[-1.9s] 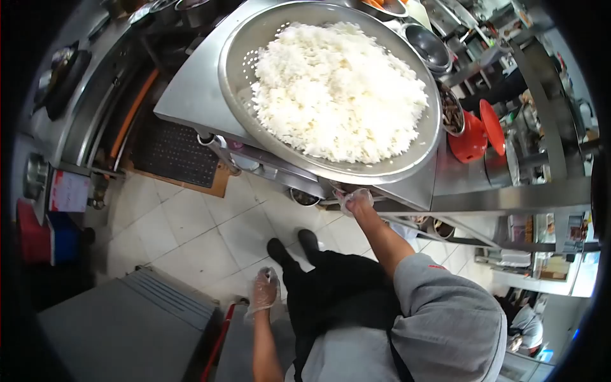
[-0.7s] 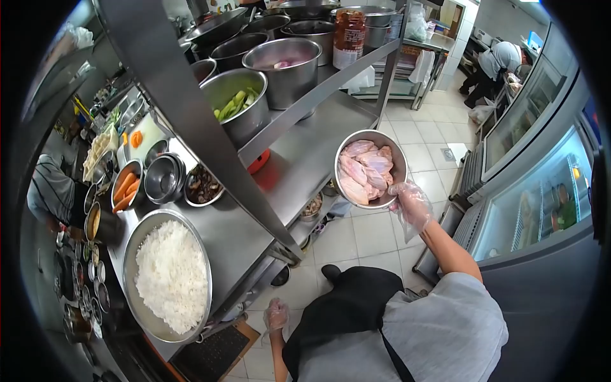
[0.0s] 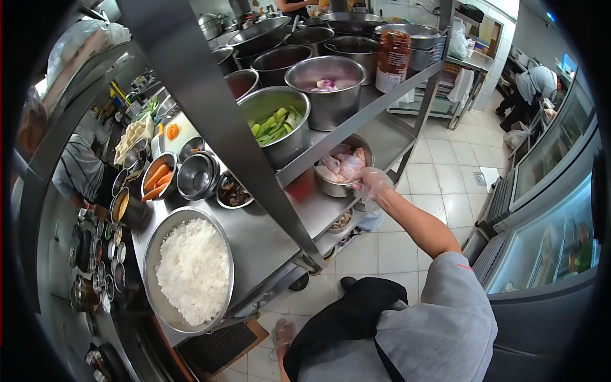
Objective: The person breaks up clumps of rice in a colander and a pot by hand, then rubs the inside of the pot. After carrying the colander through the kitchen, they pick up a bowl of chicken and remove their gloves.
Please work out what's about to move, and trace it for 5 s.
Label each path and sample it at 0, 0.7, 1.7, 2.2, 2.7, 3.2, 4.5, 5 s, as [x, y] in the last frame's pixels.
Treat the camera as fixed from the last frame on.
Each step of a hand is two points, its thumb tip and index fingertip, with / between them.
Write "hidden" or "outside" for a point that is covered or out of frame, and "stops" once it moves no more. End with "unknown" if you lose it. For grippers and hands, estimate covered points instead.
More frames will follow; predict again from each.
large steel colander of rice: [188, 270] [188, 270] [191, 270] [269, 335] [301, 354] [273, 306] [276, 292] [273, 283]
left hand: [290, 322]/[285, 318] [292, 326]/[287, 322] [147, 287]/[156, 287] [199, 339]/[195, 331] [257, 357]/[256, 356] [235, 316]/[235, 315] unknown
right hand: [356, 170]/[354, 171] [354, 219]/[347, 200] [224, 278]/[231, 268] [332, 359]/[336, 354] [333, 369]/[334, 365] [301, 326]/[304, 328] [287, 314]/[288, 315] [279, 301]/[279, 302]

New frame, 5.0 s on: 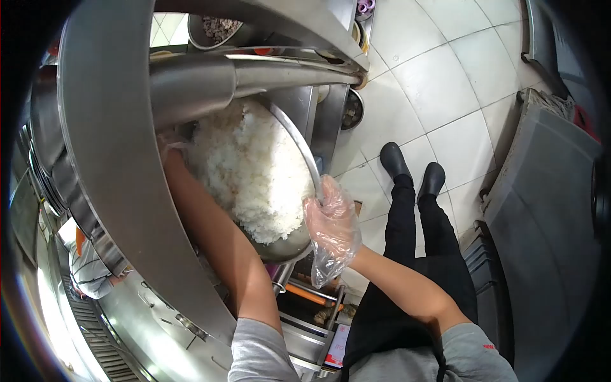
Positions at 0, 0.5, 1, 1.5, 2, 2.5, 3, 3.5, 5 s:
large steel colander of rice: [250, 177] [255, 168] [250, 238] hidden hidden hidden hidden hidden hidden
right hand: [310, 197]/[313, 199] [304, 176]/[317, 162] [537, 246]/[535, 241] unknown

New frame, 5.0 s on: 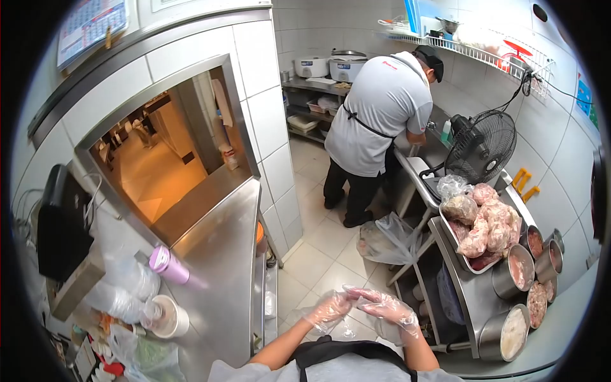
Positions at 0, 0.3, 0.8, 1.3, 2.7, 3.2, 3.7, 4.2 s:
clear plastic gloves: hidden hidden hidden [331, 252] [352, 277] [364, 277] [366, 284] [365, 294]
left hand: [352, 300]/[351, 299] [344, 274]/[346, 265] [319, 263]/[318, 257] [283, 250]/[275, 248] [300, 254]/[312, 228] [303, 254]/[321, 233] [299, 265]/[319, 243] [324, 282]/[336, 262]
right hand: [363, 307]/[353, 292] [358, 267]/[350, 265] [352, 265]/[335, 262] [362, 243]/[352, 235] [344, 230]/[329, 236] [345, 238]/[339, 248] [340, 257]/[333, 263] [339, 277]/[338, 277]

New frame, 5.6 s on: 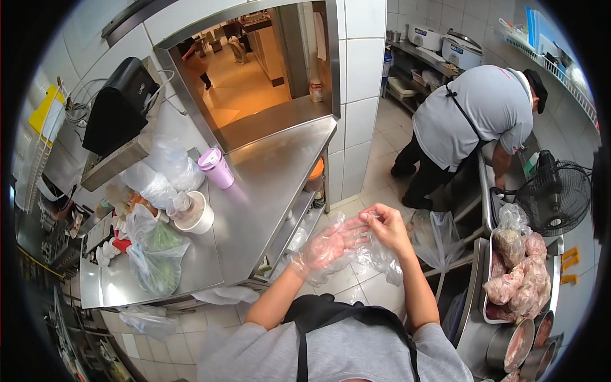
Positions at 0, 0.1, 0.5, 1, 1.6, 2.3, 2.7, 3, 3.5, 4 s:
clear plastic gloves: [380, 258] [379, 252] [359, 258] [326, 218] [302, 216] [301, 196] [332, 198] [326, 196] [368, 226] [370, 225]
left hand: [337, 221]/[363, 217] [335, 223]/[360, 219] [333, 226]/[352, 221] [314, 202]/[338, 197] [287, 198]/[312, 188] [300, 201]/[306, 197] [308, 202]/[323, 193] [317, 200]/[324, 198] [366, 230]/[373, 229] [360, 227]/[359, 223]
right hand: [363, 216]/[360, 216] [369, 208]/[369, 209] [338, 224]/[338, 220] [333, 179]/[334, 172] [302, 226]/[308, 194] [311, 235]/[312, 212] [316, 226]/[323, 207] [318, 235]/[320, 217] [378, 211]/[374, 213] [388, 211]/[381, 214]

